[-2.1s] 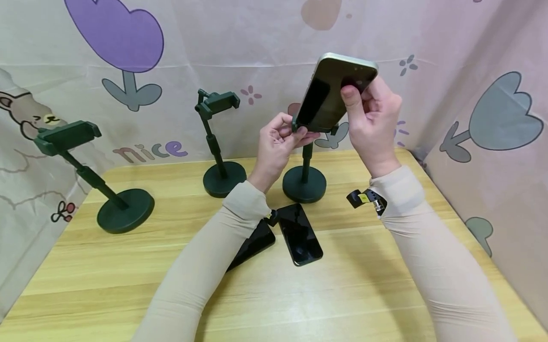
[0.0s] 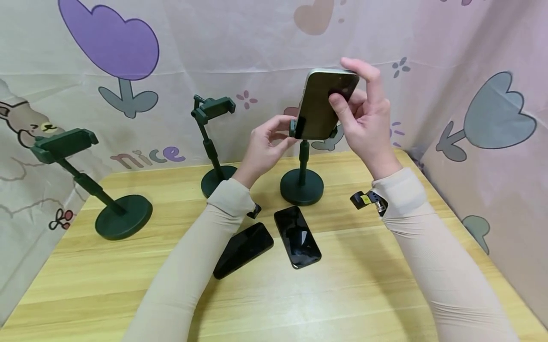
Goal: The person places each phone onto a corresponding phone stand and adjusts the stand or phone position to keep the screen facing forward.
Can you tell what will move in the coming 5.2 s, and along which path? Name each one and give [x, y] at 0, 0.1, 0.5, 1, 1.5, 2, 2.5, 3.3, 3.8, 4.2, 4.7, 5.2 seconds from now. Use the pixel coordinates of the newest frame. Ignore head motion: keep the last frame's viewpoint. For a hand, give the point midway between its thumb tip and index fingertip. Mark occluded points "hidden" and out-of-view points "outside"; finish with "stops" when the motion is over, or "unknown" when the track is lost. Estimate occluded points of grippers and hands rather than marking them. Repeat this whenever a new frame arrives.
phone with pale green edges: [324, 105] [324, 104] [320, 109] [320, 110] [318, 120] [319, 129] [317, 133] [317, 133] [318, 134] [318, 134] [318, 133] [327, 132]
left hand: [293, 130] [295, 128] [297, 127] [289, 138] [289, 140] [291, 140] [290, 140] [290, 141] [285, 146] [290, 159] [298, 171] [307, 169]
right hand: [333, 80] [332, 78] [327, 77] [325, 79] [322, 93] [323, 104] [322, 109] [332, 114] [326, 156] [307, 165] [303, 163] [313, 159]

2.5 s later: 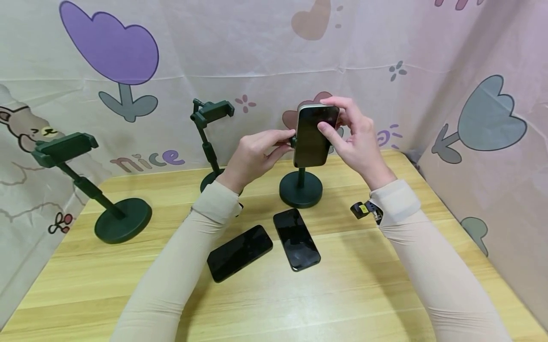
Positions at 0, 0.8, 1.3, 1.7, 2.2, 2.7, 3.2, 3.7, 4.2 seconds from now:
phone with pale green edges: [314, 136] [314, 136] [315, 136] [315, 136] [315, 136] [324, 134] [339, 132] stops
dark green phone stand: [301, 171] [301, 171] [302, 171] [302, 171] [302, 171] [311, 170] [322, 169] stops
left hand: [288, 143] [287, 143] [283, 148] [288, 162] [296, 173] [305, 171] [316, 170] stops
right hand: [318, 112] [328, 117] [324, 159] [305, 167] [301, 166] [311, 161] [324, 162] [324, 161] [320, 166]

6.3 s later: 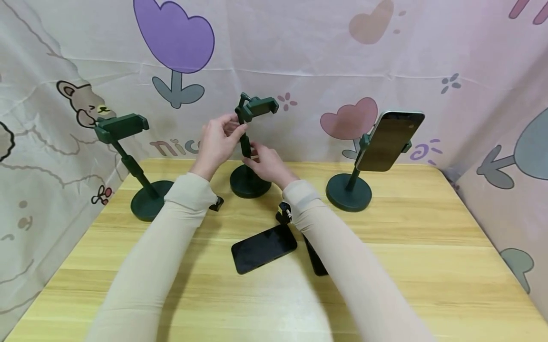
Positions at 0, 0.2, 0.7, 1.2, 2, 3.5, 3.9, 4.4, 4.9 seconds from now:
dark green phone stand: [245, 145] [246, 145] [255, 151] [267, 164] [269, 171] stops
left hand: [240, 122] [241, 125] [251, 133] [263, 146] [266, 139] [268, 133] stops
right hand: [238, 151] [237, 152] [246, 159] [257, 173] [282, 142] [274, 135] [273, 135] [274, 137] [275, 131]

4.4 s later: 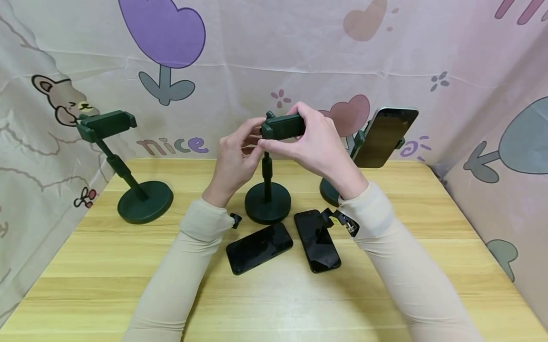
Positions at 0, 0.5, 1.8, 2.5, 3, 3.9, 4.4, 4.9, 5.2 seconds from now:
black phone: [318, 240] [318, 240] [318, 240] [318, 240] [316, 241] [318, 240] [317, 236] [315, 235] [313, 230]
right hand: [270, 134] [271, 128] [306, 204] [310, 225] [308, 235] [310, 237] [308, 234] [305, 230] [304, 224]

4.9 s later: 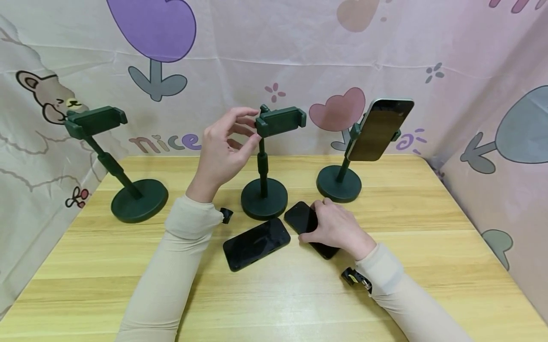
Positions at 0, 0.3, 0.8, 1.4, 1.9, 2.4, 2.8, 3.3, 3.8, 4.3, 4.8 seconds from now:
black phone: [312, 230] [310, 225] [307, 215] [307, 204] [313, 192] [323, 164] [323, 141] [310, 121] [300, 108] [294, 97] [291, 97]
left hand: [252, 123] [250, 123] [251, 125] [250, 126] [248, 126] [247, 125] [245, 120] [251, 120] [256, 120] [256, 118] [261, 110]
right hand: [302, 226] [300, 220] [299, 208] [299, 198] [306, 186] [320, 160] [321, 137] [307, 116] [296, 104] [292, 93] [289, 94]

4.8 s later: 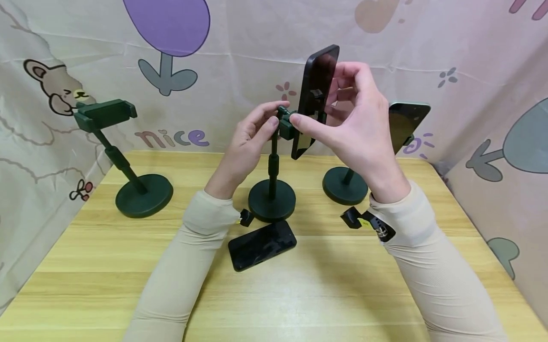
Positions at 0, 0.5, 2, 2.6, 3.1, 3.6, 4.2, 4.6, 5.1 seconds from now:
black phone: [314, 99] [314, 100] [325, 92] [326, 92] [330, 90] [331, 90] [330, 92] [325, 90] [319, 95]
left hand: [277, 109] [281, 115] [285, 132] [279, 132] [290, 132] [283, 133] [283, 133] [279, 134] [279, 136]
right hand: [309, 94] [310, 94] [319, 87] [321, 86] [324, 85] [324, 84] [323, 89] [317, 86] [313, 90]

